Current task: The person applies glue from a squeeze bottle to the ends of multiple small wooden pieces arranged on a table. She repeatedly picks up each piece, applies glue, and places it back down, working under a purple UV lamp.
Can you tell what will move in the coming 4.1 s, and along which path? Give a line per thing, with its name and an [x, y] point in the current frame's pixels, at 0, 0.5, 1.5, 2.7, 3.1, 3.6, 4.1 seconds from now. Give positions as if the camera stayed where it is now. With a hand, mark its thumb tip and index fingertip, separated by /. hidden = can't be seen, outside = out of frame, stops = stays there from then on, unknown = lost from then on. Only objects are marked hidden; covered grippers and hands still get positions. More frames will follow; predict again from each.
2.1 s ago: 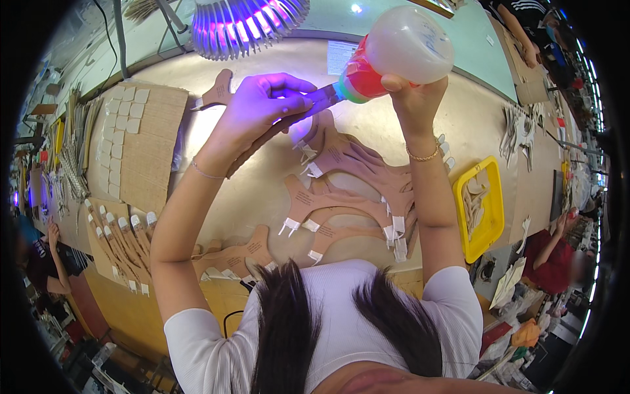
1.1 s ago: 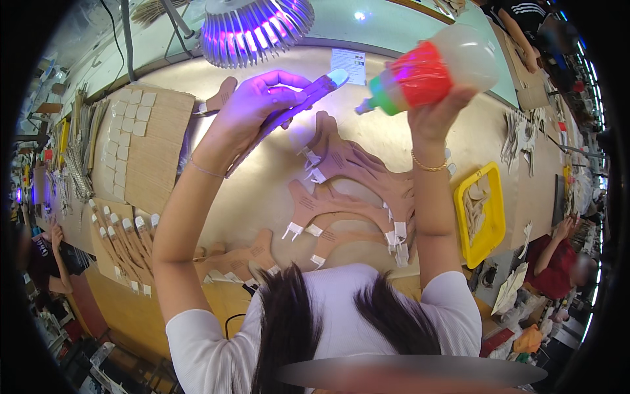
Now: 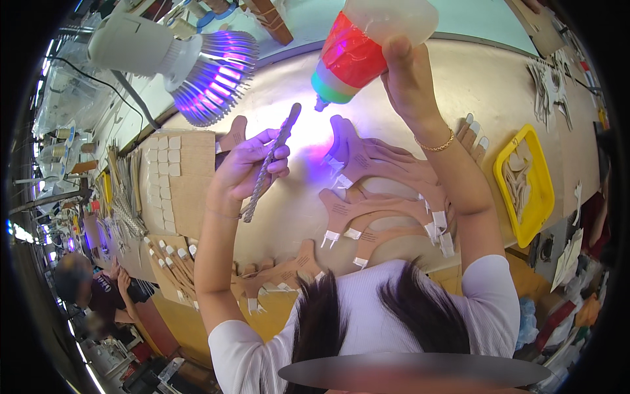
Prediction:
glue squeeze bottle with red tape and green cap: [362, 44] [376, 51] [402, 47] [339, 82] [334, 81] [456, 47] [525, 80]
tan branched strap piece 1: [271, 160] [260, 154] [255, 146] [216, 175] [216, 177] [269, 116] [299, 100]
left hand: [268, 146]/[286, 130] [267, 129]/[280, 121] [264, 108]/[279, 114] [312, 137]/[294, 126] [316, 138]/[298, 128] [325, 67]/[309, 62] [405, 120]/[406, 103]
right hand: [402, 40]/[355, 28] [415, 52]/[369, 24] [452, 50]/[394, 12] [330, 129]/[340, 50] [324, 125]/[331, 56] [471, 75]/[475, 30] [566, 108]/[526, 56]

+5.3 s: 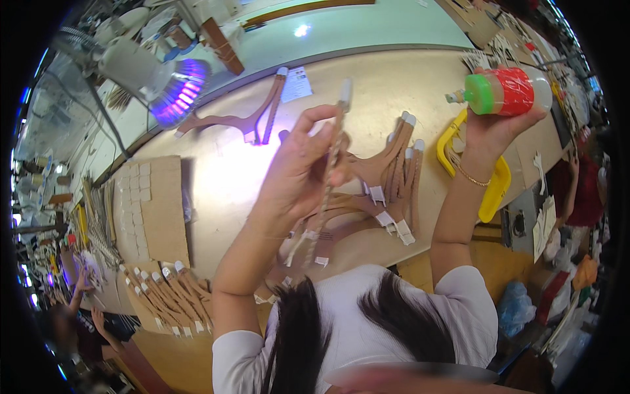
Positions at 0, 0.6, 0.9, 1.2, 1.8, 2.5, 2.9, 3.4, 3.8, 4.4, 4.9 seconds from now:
glue squeeze bottle with red tape and green cap: [507, 93] [456, 74] [441, 69] [429, 69] [399, 68] [295, 95] [295, 99] [288, 95] [284, 91] [291, 76] [285, 91]
tan branched strap piece 2: [323, 192] [255, 189] [255, 192] [248, 207] [211, 222] [232, 203] [234, 204] [235, 206] [231, 207] [269, 172] [271, 173]
left hand: [319, 125]/[333, 116] [232, 121]/[246, 123] [234, 116]/[248, 123] [227, 124]/[241, 135] [219, 161]/[212, 159] [276, 155]/[271, 150] [276, 153]/[270, 149] [282, 156]/[275, 155] [282, 159]/[274, 157] [275, 156]/[267, 153] [275, 154]/[269, 150]
right hand: [546, 119]/[511, 70] [499, 82]/[460, 51] [479, 72]/[444, 47] [468, 69]/[433, 46] [442, 66]/[397, 41] [292, 136]/[290, 81] [286, 145]/[288, 89] [277, 134]/[280, 85] [269, 130]/[271, 89] [293, 106]/[285, 64] [273, 131]/[274, 83]

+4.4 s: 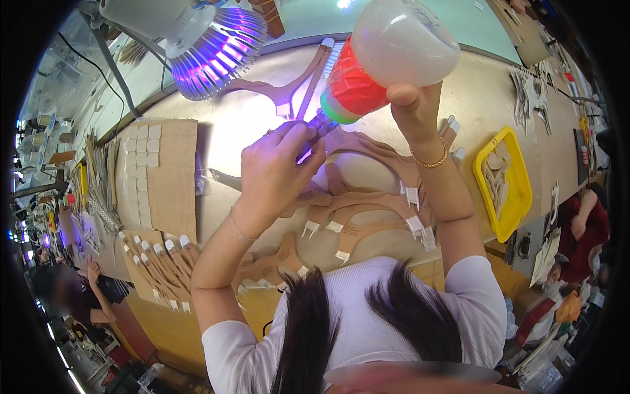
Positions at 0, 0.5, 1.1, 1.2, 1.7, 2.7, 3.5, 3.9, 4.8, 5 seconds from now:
glue squeeze bottle with red tape and green cap: [382, 61] [366, 76] [372, 74] [366, 70] [377, 68] [385, 70] [435, 65] [450, 96] [535, 135] [543, 149]
tan branched strap piece 2: [300, 153] [300, 156] [305, 157] [308, 156] [308, 157] [302, 157] [306, 168] [314, 179] [188, 147] [236, 97]
left hand: [317, 141]/[309, 136] [317, 138]/[312, 132] [322, 144]/[315, 137] [322, 144]/[314, 138] [321, 144]/[312, 140] [321, 142]/[310, 143] [319, 153]/[309, 146] [324, 158]/[315, 149] [133, 115]/[127, 121] [215, 59]/[204, 63]
right hand: [387, 104]/[367, 41] [346, 125]/[347, 61] [356, 127]/[354, 50] [342, 124]/[351, 48] [364, 113]/[359, 50] [369, 131]/[367, 36] [426, 123]/[439, 32] [446, 167]/[438, 48] [574, 182]/[545, 98] [576, 191]/[549, 114]

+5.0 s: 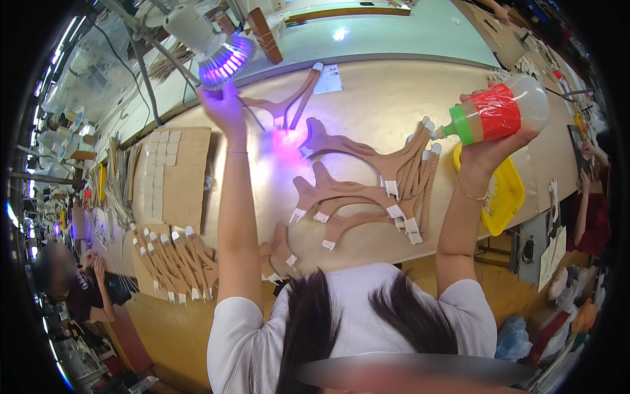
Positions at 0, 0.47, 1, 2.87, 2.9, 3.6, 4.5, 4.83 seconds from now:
glue squeeze bottle with red tape and green cap: [497, 111] [501, 120] [505, 128] [433, 87] [420, 82] [308, 61] [305, 61] [403, 26]
tan branched strap piece 2: [241, 103] [286, 115] [290, 119] stops
tan branched strap piece 3: [388, 165] [388, 165] [391, 165] [236, 166] [234, 164] [233, 151] [228, 168] [280, 148]
left hand: [227, 76]/[219, 79] [324, 92]/[317, 81] [377, 172]/[376, 156] [239, 107]/[269, 104] [239, 105]/[269, 104] [243, 87]/[270, 96] [248, 106]/[270, 119] [316, 155]/[312, 140]
right hand: [538, 134]/[501, 83] [539, 140]/[504, 95] [543, 147]/[503, 102] [474, 79]/[429, 67] [455, 70]/[409, 64] [322, 28]/[289, 53] [331, 21]/[279, 58] [493, 20]/outside

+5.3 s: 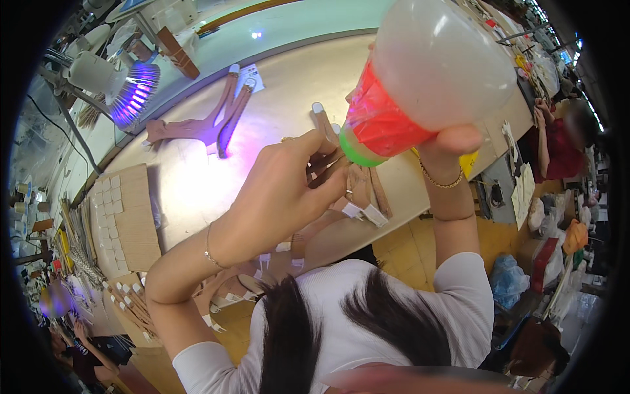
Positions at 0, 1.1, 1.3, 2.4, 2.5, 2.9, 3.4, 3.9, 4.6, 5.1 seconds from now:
glue squeeze bottle with red tape and green cap: [423, 84] [433, 133] [429, 132] [463, 153] [463, 139] [429, 133] [462, 146] [440, 134] [453, 137] [438, 133]
tan branched strap piece 3: [310, 177] [350, 209] [349, 210] [339, 209] [340, 211] [339, 213] [333, 225] [333, 229] [321, 225] [321, 228]
left hand: [339, 174]/[325, 163] [375, 207]/[353, 195] [374, 207]/[352, 194] [359, 204]/[350, 185] [360, 206]/[351, 187] [358, 211]/[348, 191] [360, 202]/[344, 184] [361, 205]/[347, 186] [354, 193]/[337, 179] [356, 198]/[340, 182]
right hand: [466, 140]/[404, 26] [468, 150]/[434, 92] [469, 153]/[433, 91] [496, 198]/[448, 92] [503, 191]/[457, 85] [484, 188]/[442, 86] [515, 216]/[443, 81] [465, 191]/[436, 84] [469, 201]/[446, 92] [456, 129]/[434, 88]

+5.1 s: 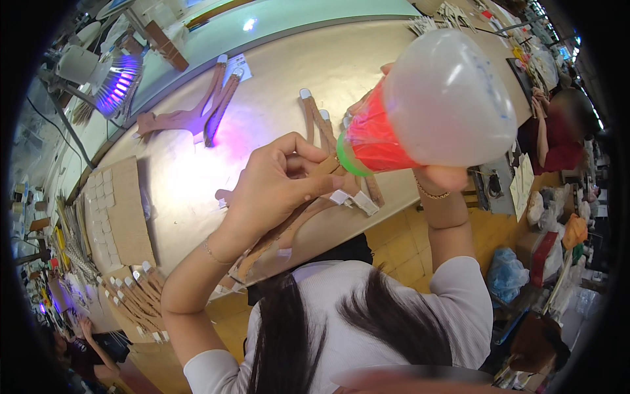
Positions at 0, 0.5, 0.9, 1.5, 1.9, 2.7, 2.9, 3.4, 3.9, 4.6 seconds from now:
glue squeeze bottle with red tape and green cap: [425, 108] [420, 124] [421, 111] [476, 86] [487, 102] [486, 123] [483, 117] [468, 110] [400, 72] [310, 51]
tan branched strap piece 3: [293, 207] [290, 208] [295, 215] [212, 219] [172, 119] [217, 119] stops
tan branched strap piece 4: [317, 140] [317, 140] [317, 140] [317, 140] [317, 140] [317, 140] [317, 140] [310, 152] [213, 169] [200, 137]
left hand: [338, 179]/[322, 164] [334, 177]/[317, 160] [342, 187]/[320, 168] [244, 162]/[226, 145] [174, 0]/[167, 8] [257, 86]/[244, 80] [281, 95]/[270, 87] [285, 91]/[292, 93] [181, 118]/[192, 111] [169, 116]/[185, 114]
right hand: [443, 102]/[419, 63] [434, 128]/[408, 66] [419, 115]/[401, 63] [528, 142]/[480, 48] [532, 151]/[486, 67] [527, 154]/[485, 90] [524, 144]/[477, 84] [517, 129]/[460, 78] [452, 71]/[385, 47] [341, 28]/[305, 34]

